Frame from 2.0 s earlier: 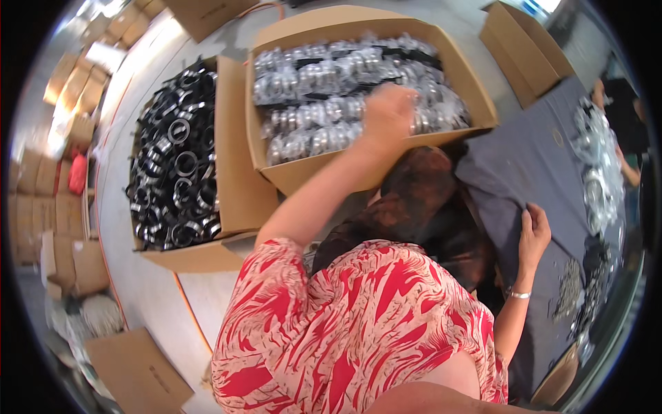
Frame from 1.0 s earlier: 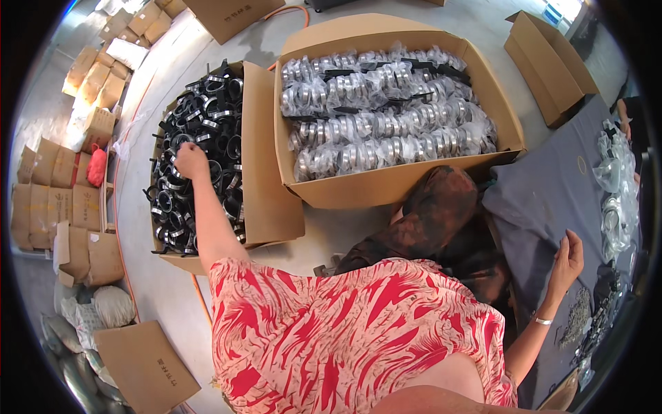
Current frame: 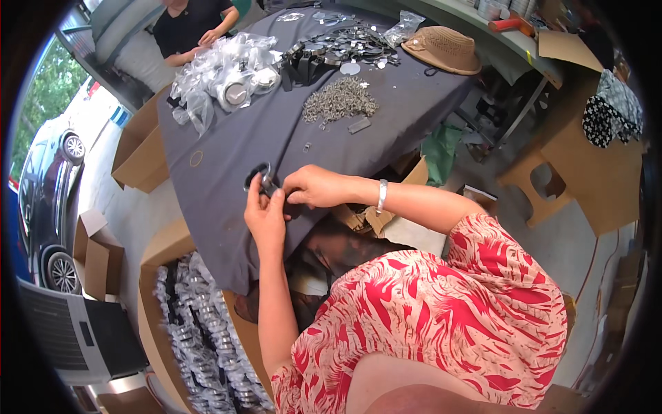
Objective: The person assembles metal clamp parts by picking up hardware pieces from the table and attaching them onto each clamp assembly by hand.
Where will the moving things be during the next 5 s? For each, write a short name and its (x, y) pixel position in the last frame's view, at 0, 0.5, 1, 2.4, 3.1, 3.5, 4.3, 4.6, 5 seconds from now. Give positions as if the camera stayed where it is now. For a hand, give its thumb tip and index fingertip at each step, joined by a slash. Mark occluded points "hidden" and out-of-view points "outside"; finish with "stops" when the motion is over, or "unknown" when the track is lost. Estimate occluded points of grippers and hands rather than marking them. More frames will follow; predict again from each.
left hand: (279, 190)/(262, 174) (275, 200)/(261, 184) (275, 202)/(260, 188) (277, 201)/(242, 187) (279, 202)/(252, 186) (277, 201)/(243, 186) (276, 201)/(248, 187) stops
right hand: (289, 201)/(286, 194) (351, 60)/(362, 59) (360, 62)/(367, 59) (272, 184)/(265, 181) (275, 194)/(269, 188) stops

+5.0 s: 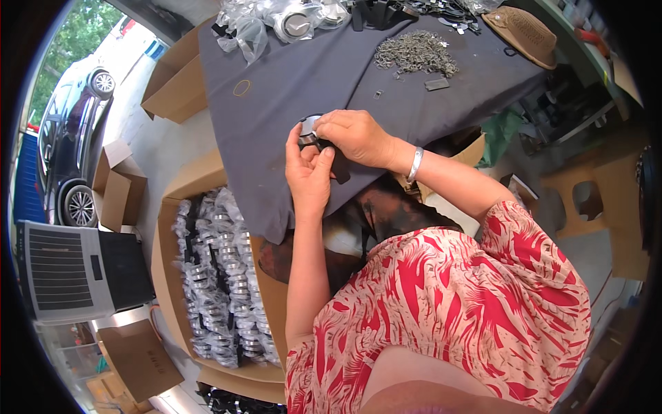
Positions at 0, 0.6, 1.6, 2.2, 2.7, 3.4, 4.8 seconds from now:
black-handled metal ring clamp: (320, 140) (313, 144) (315, 147) (317, 138) (306, 153) (318, 143) (312, 145)
round metal lid: (311, 124) (306, 126) (311, 130) (311, 122) (303, 138) (307, 130) (306, 130)
small metal spring clip: hidden hidden hidden (376, 85) (352, 97) (327, 137) hidden
left hand: (330, 148)/(300, 125) (324, 152)/(297, 127) (309, 133)/(308, 131) (311, 138)/(308, 131) (300, 150)/(296, 142) (312, 142)/(309, 135) (308, 145)/(304, 139)
right hand: (327, 138)/(323, 131) (323, 144)/(321, 135) (323, 140)/(321, 132) (378, 88)/(384, 85) (364, 111)/(370, 108) (333, 130)/(334, 127) (388, 86)/(388, 83)

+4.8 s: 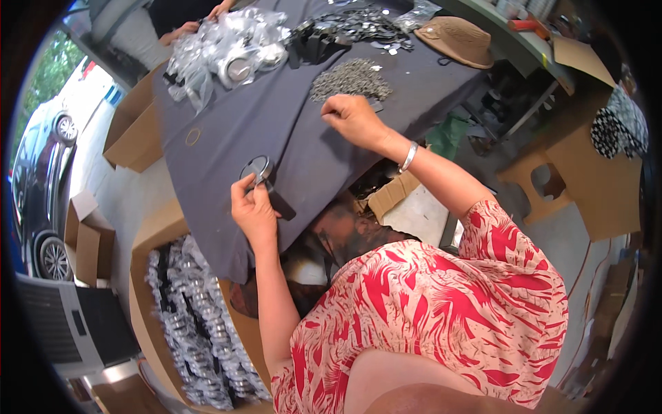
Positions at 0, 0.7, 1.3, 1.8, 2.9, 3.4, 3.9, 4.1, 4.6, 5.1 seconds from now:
black-handled metal ring clamp: (263, 181) (262, 186) (262, 183) (264, 183) (264, 189) (275, 165) (266, 178) (265, 179) (256, 173) (257, 182)
round metal lid: (255, 168) (253, 173) (254, 170) (255, 170) (258, 172) (269, 146) (255, 161) (254, 161) (253, 160) (258, 168)
small metal lever tab: hidden hidden hidden (389, 67) (260, 174) (267, 153) (259, 168) (257, 168) (247, 170) (253, 178)
small flat gray tool: (375, 108) (375, 108) (375, 108) (375, 108) (375, 108) (375, 108) (375, 108) (375, 108) (375, 108) (341, 117)
left hand: (259, 182)/(255, 176) (256, 186)/(253, 181) (258, 184)/(255, 180) (258, 181)/(255, 177) (256, 183)/(254, 176) (262, 163)/(260, 156) (256, 172)/(254, 166) (255, 171)/(253, 166) (248, 174)/(240, 174) (250, 183)/(248, 182)
right hand: (328, 114)/(328, 111) (378, 64)/(379, 66) (384, 67)/(383, 68) (392, 64)/(394, 65) (265, 174)/(267, 174) (271, 155)/(273, 157) (266, 163)/(267, 161) (265, 165)/(263, 156) (309, 125)/(309, 121) (344, 124)/(339, 118)

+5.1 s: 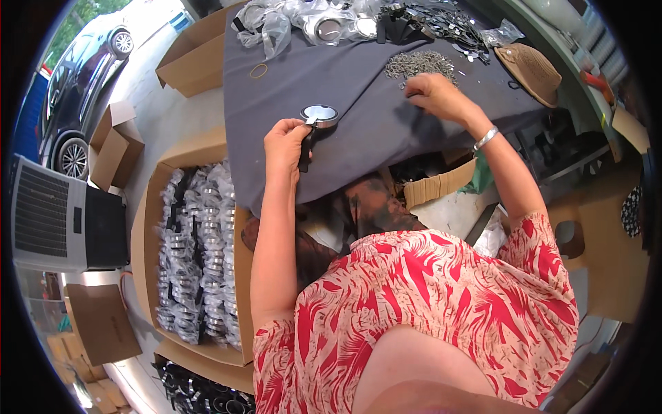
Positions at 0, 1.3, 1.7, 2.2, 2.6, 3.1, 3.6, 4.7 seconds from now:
black-handled metal ring clamp: (314, 126) (310, 134) (295, 115) (416, 17) (449, 14) (377, 36) hidden hidden
round metal lid: (320, 113) (312, 120) (300, 99) (417, 2) hidden hidden hidden hidden
small metal lever tab: (311, 121) (299, 128) (290, 111) hidden hidden hidden hidden hidden
small flat gray tool: (416, 94) (304, 116) (333, 118) hidden hidden hidden hidden hidden
left hand: (307, 124)/(306, 124) (314, 133)/(301, 135) (309, 124)/(296, 117) (350, 136)/(348, 126) (365, 150)/(360, 141) (316, 161)/(303, 143) (229, 393)/(231, 394) (228, 402)/(236, 405)
right hand: (414, 102)/(411, 96) (315, 129)/(310, 121) (335, 121)/(333, 119) (431, 1)/(430, 3) (445, 4)/outside (366, 42)/(363, 40) (382, 80)/(376, 79) (450, 86)/(445, 81)

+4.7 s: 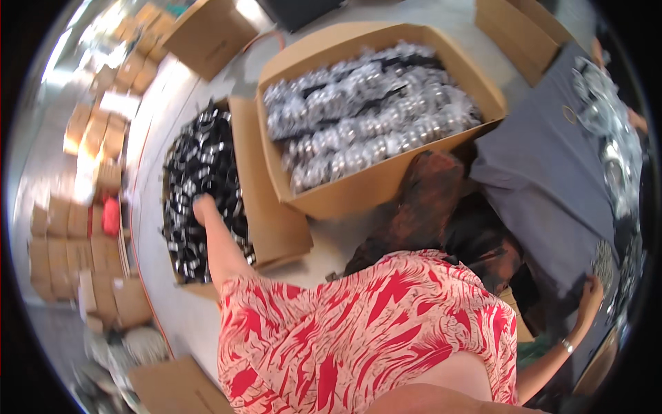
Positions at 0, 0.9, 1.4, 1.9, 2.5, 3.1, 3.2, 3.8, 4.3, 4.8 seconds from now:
black-handled metal ring clamp: (200, 198) (549, 168) (559, 199) (556, 197) (556, 195) (559, 194) (559, 196) stops
round metal lid: hidden hidden hidden hidden (615, 263) (568, 183) (569, 185) stops
left hand: (205, 195)/(205, 203) (533, 110)/(539, 135) (555, 195)/(559, 181) (551, 201)/(557, 187) (554, 201)/(560, 176) (557, 210)/(563, 172) (557, 210)/(563, 177) (560, 207)/(567, 191) (561, 193)/(562, 192) (560, 192)/(563, 191)
right hand: (588, 283)/(590, 276) (561, 211)/(552, 207) (561, 218)/(560, 217) (607, 293)/(606, 296) (611, 279)/(613, 279) (568, 200)/(572, 196) (568, 201)/(571, 197) (567, 202)/(572, 199) (578, 220)/(583, 217) (587, 250)/(590, 247)

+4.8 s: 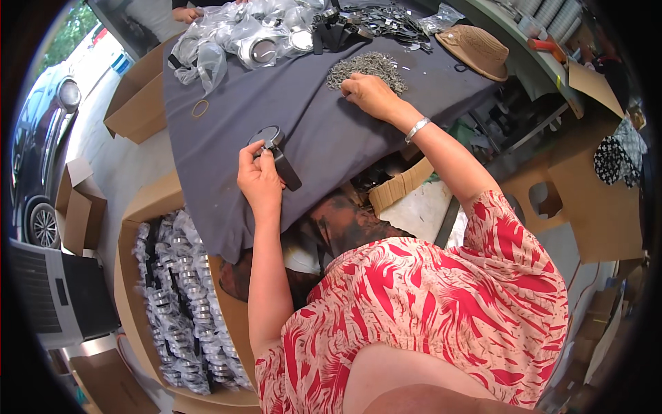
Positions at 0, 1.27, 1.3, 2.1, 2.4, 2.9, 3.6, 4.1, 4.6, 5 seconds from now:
black-handled metal ring clamp: (274, 151) (278, 152) (277, 152) (272, 154) (266, 155) (273, 154) (272, 156) (269, 157) (268, 154) (266, 164)
small metal lever tab: hidden hidden hidden hidden hidden (393, 61) (270, 141) (261, 147) stops
right hand: (348, 95)/(345, 91) (278, 142)/(279, 136) (278, 142)/(279, 136) (323, 95)/(326, 89) (401, 69)/(401, 70) (400, 69)/(401, 69) (287, 143)/(286, 143) (271, 138)/(268, 136) (268, 140)/(265, 135) (270, 162)/(265, 143)

